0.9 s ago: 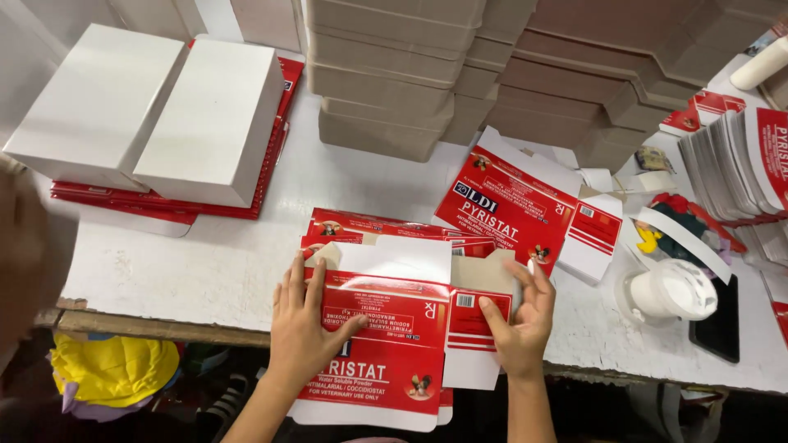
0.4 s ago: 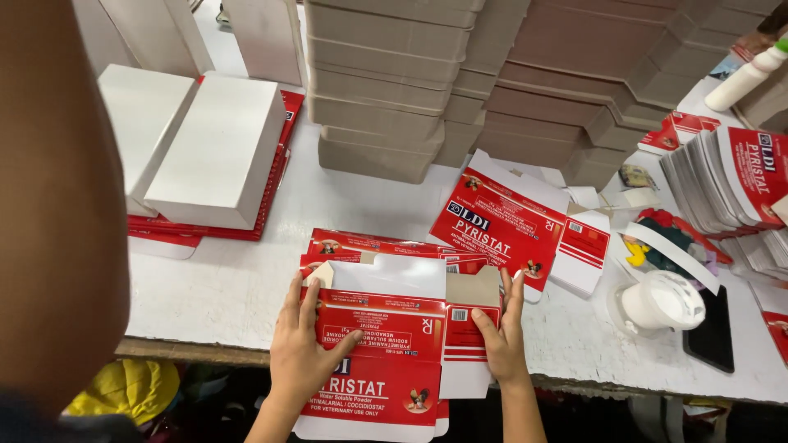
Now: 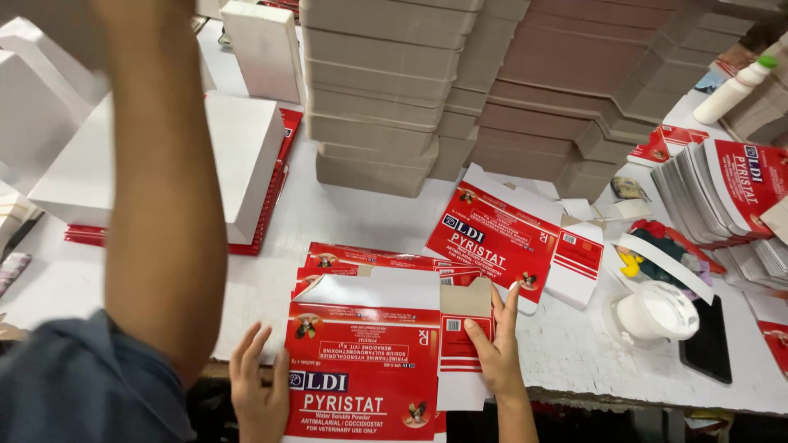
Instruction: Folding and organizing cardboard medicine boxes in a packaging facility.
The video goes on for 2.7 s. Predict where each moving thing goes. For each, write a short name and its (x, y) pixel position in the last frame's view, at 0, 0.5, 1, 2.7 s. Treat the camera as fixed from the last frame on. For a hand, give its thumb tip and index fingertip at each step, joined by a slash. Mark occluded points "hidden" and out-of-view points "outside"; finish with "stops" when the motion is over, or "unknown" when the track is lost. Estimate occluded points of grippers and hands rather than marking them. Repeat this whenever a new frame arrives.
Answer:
red and white Pyristat flat carton: (379, 359) (376, 354) (379, 358) (398, 366)
left hand: (284, 347)/(277, 327) (297, 155)/(236, 108) (317, 156)/(304, 118) unknown

